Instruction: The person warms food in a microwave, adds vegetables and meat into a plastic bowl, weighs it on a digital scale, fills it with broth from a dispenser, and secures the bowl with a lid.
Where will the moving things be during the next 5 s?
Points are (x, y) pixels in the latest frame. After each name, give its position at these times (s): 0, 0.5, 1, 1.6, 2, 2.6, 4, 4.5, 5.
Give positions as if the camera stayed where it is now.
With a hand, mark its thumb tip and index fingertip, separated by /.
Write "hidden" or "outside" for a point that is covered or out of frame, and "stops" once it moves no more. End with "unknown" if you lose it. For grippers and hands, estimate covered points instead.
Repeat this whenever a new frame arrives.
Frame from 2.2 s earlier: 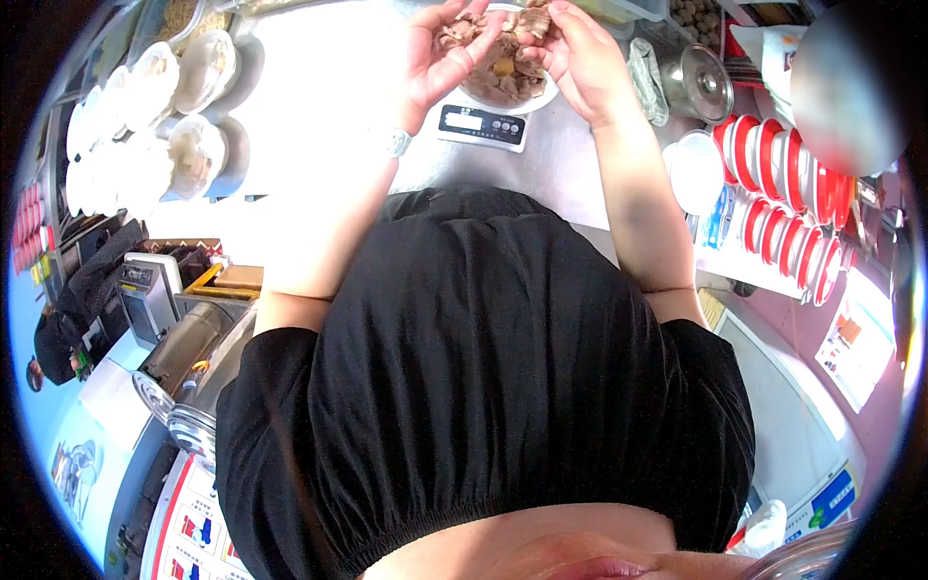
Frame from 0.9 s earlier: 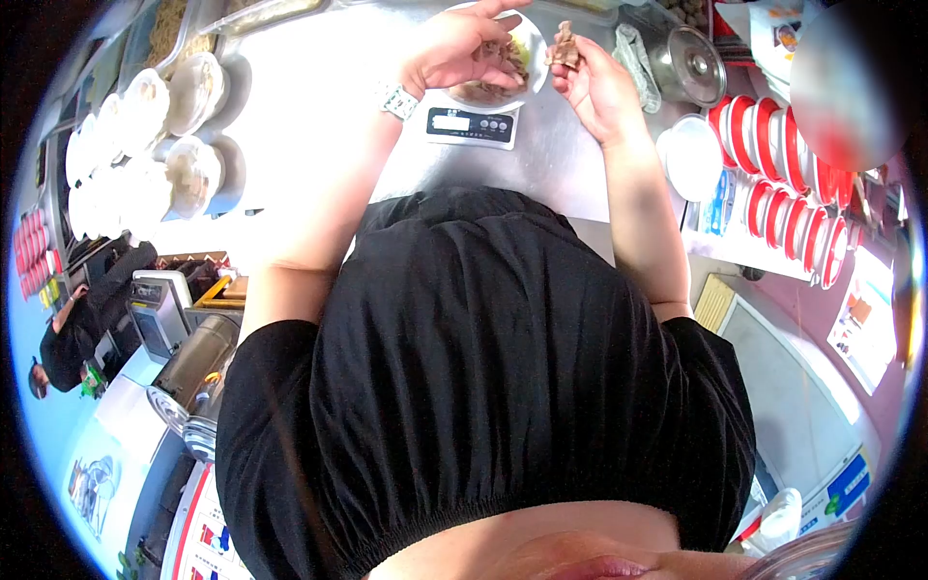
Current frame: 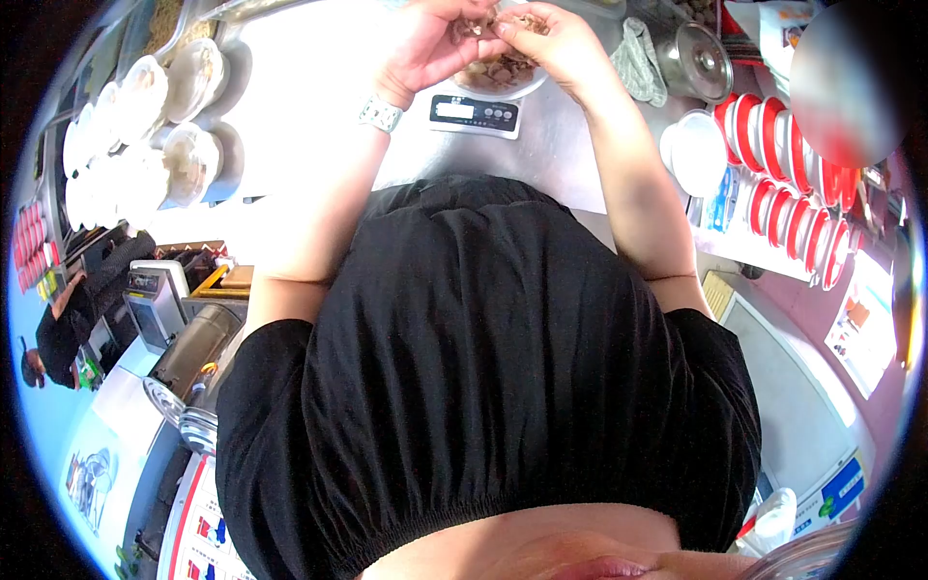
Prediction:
small bunch of cooked meat slices: (522, 23) (550, 19) (552, 18) (424, 21) (351, 33) hidden hidden hidden hidden
left hand: (478, 10)/outside (460, 14)/outside outside outside (329, 17)/(340, 2) unknown
right hand: (496, 29)/(493, 27) (523, 20)/(524, 14) (556, 15)/(555, 8) outside outside (421, 66)/(416, 65) (530, 29)/(540, 28) (526, 38)/(513, 20) (539, 35)/(522, 11)

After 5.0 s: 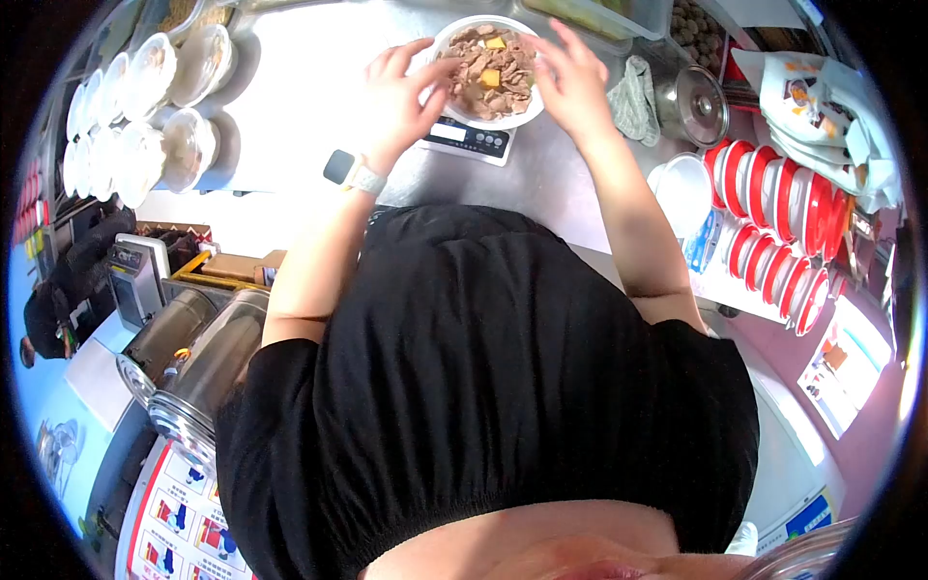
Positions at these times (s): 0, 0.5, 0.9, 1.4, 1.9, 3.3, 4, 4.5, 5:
white plastic bowl of meat and vegetables: (490, 72) (483, 75) (298, 260) (327, 368) (328, 347) stops
left hand: (441, 81)/(455, 61) (427, 96)/(430, 104) (292, 302)/(295, 299) (345, 387)/(345, 389) (343, 353)/(345, 352) (344, 352)/(344, 349) (344, 355)/(344, 352) stops
right hand: (538, 69)/(525, 43) (535, 96)/(531, 98) (319, 242)/(305, 214) (283, 383)/(284, 379) (293, 371)/(300, 374) (302, 375)/(307, 377) (303, 369)/(308, 371) stops

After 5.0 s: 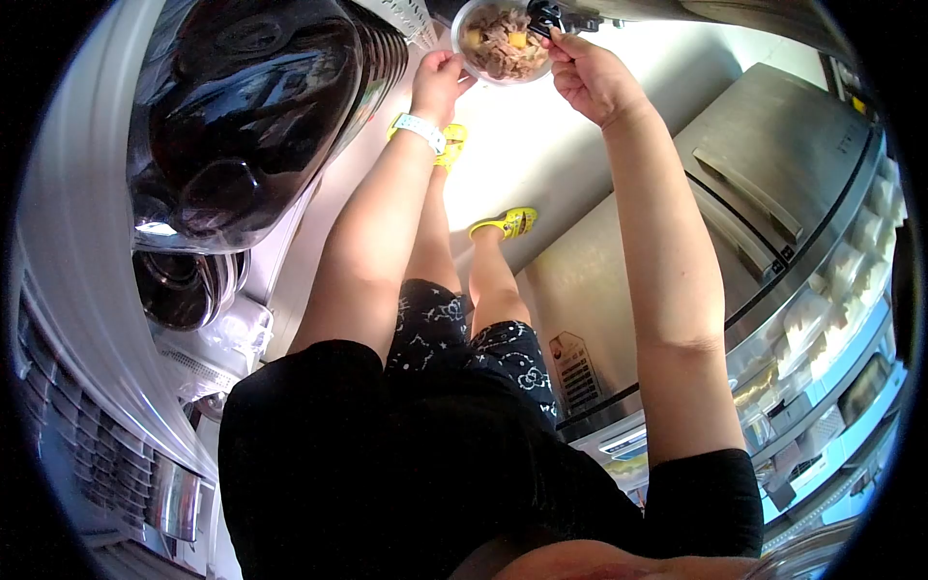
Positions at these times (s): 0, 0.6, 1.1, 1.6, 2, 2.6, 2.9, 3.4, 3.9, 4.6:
left hand: (462, 55)/(461, 55) (461, 73)/(466, 71) (462, 57)/(462, 56) (480, 76)/(477, 77) (446, 58)/(447, 54) (484, 77)/(484, 77) (475, 65)/(469, 58) (462, 64)/(462, 62) (467, 64)/(463, 59) (465, 60)/(460, 51)
right hand: (554, 28)/(543, 41) (556, 31)/(545, 44) (548, 40)/(538, 54) (570, 96)/(563, 93) (523, 105)/(515, 99) (559, 69)/(559, 71) (525, 85)/(524, 84) (563, 89)/(561, 87) (556, 44)/(543, 45) (586, 60)/(577, 63)

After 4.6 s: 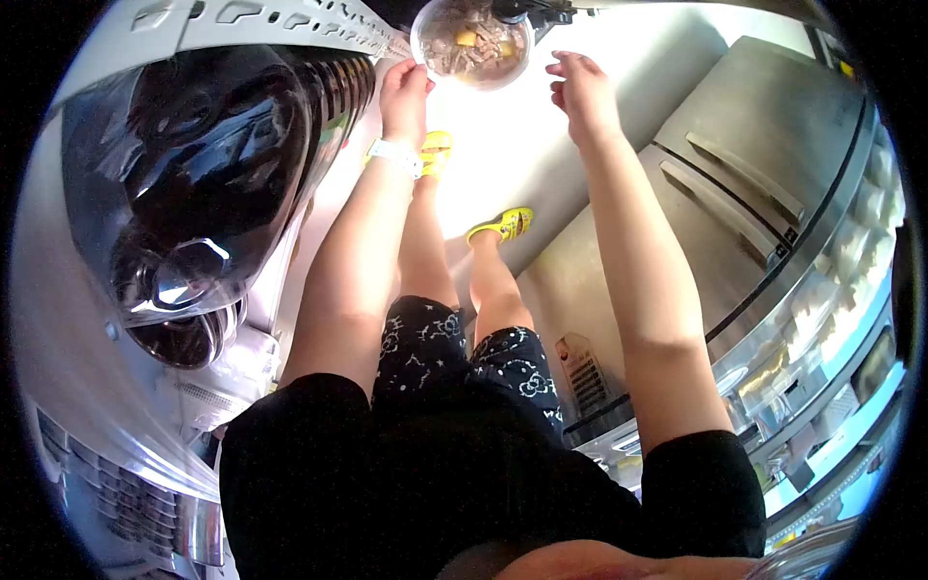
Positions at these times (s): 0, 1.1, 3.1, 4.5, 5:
white plastic bowl of meat and vegetables: (471, 41) (534, 154) (702, 420) stops
wooden chopsticks: hidden hidden (675, 485) (680, 447) (691, 447)
left hand: (434, 71)/(428, 62) (483, 157)/(483, 141) (733, 396)/(734, 387) (767, 373)/(765, 366) (771, 366)/(767, 360)
right hand: (559, 58)/(550, 61) (591, 210)/(596, 204) (649, 514)/(652, 506) (661, 473)/(662, 464) (671, 473)/(672, 463)

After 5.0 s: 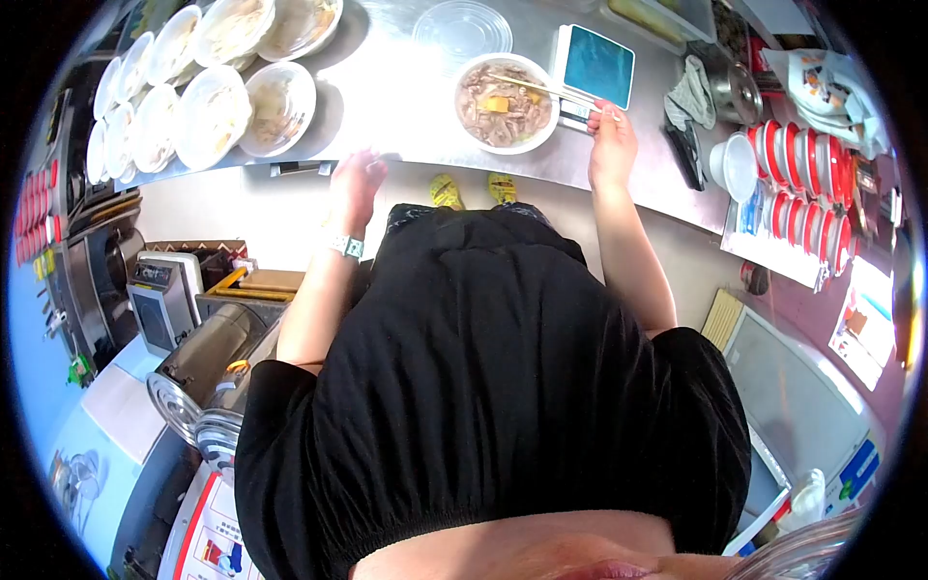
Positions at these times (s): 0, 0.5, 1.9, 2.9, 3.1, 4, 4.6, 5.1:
clear round plastic lid: (461, 36) (461, 36) (461, 36) (461, 36) (461, 36) (453, 38) (498, 91) (499, 106)
wooden chopsticks: (551, 91) (561, 104) (564, 114) (715, 44) (772, 37) hidden hidden hidden
left hand: (367, 154)/(371, 146) (367, 155)/(371, 146) (557, 138)/(652, 127) (525, 128)/(515, 102) (542, 109)/(524, 89) (436, 89)/(437, 78) (397, 109)/(391, 111) (452, 109)/(444, 100)
right hand: (604, 107)/(592, 103) (627, 123)/(615, 116) (616, 118)/(603, 115) (755, 86)/(742, 74) (793, 81)/(786, 70) (685, 51)/(690, 33) (538, 107)/(536, 71) (553, 102)/(558, 83)

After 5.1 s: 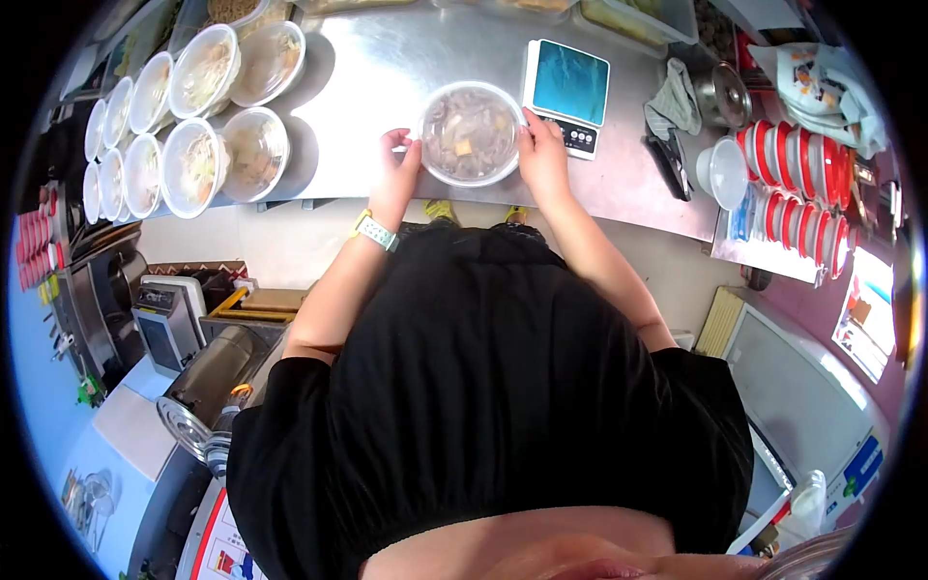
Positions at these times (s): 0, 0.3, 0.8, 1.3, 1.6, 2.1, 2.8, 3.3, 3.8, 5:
white plastic bowl of meat and vegetables: (470, 136) (470, 136) (470, 136) (470, 136) (470, 136) (473, 137) (471, 144) (468, 145) (458, 135) (445, 123)
clear round plastic lid: (470, 133) (470, 132) (474, 132) (478, 145) (475, 132) (484, 125) (481, 131) (479, 132) (470, 121) (447, 117)
left hand: (417, 147)/(410, 137) (418, 151)/(427, 120) (467, 179)/(434, 123) (482, 191)/(442, 122) (480, 194)/(422, 125) (422, 116)/(426, 115) (426, 111)/(427, 115) (424, 114)/(425, 116) (401, 117)/(407, 120) (430, 171)/(381, 134)
right hand: (519, 131)/(524, 109) (520, 130)/(523, 113) (520, 137)/(523, 114) (470, 109)/(453, 86) (436, 109)/(423, 98) (436, 99)/(437, 101) (506, 114)/(502, 116) (518, 154)/(513, 154) (506, 157)/(499, 159) (494, 110)/(493, 96)

